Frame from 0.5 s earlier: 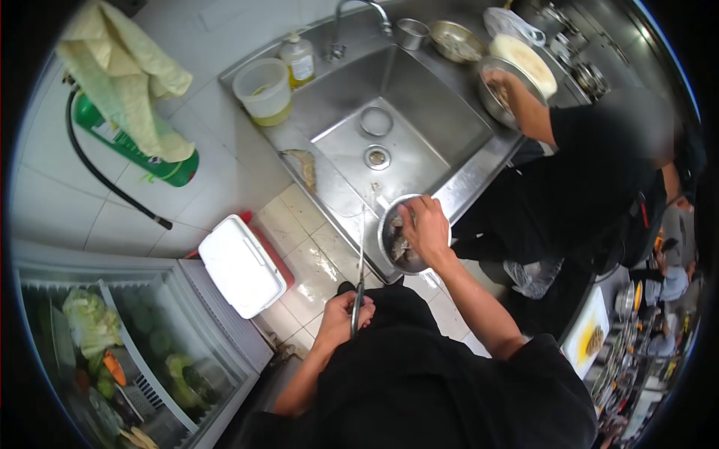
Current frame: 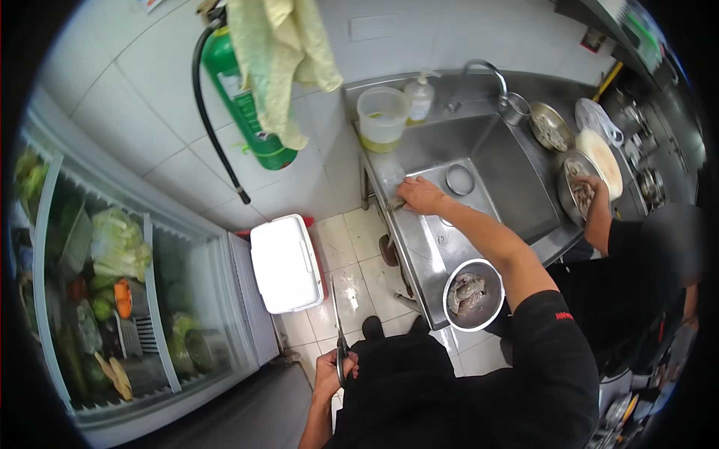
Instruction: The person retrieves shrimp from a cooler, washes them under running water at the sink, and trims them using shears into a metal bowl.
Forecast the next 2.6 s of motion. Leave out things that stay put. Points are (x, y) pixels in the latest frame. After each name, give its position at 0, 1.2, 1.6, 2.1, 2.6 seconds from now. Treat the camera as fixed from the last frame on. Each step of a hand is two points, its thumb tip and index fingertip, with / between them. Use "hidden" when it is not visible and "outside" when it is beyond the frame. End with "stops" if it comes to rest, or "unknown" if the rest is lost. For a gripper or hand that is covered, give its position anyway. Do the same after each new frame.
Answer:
kitchen shears: (339, 337) (371, 292) (374, 302) (453, 324) (453, 332)
large raw shrimp: (397, 201) (383, 244) (426, 234) (477, 281) (475, 304)
left hand: (354, 352)/(355, 356) (381, 311)/(383, 314) (383, 322)/(382, 329) (443, 352)/(443, 345) (444, 355)/(441, 348)
right hand: (406, 204)/(402, 194) (400, 243)/(401, 233) (434, 245)/(428, 227) (505, 272)/(496, 290) (497, 295)/(487, 308)

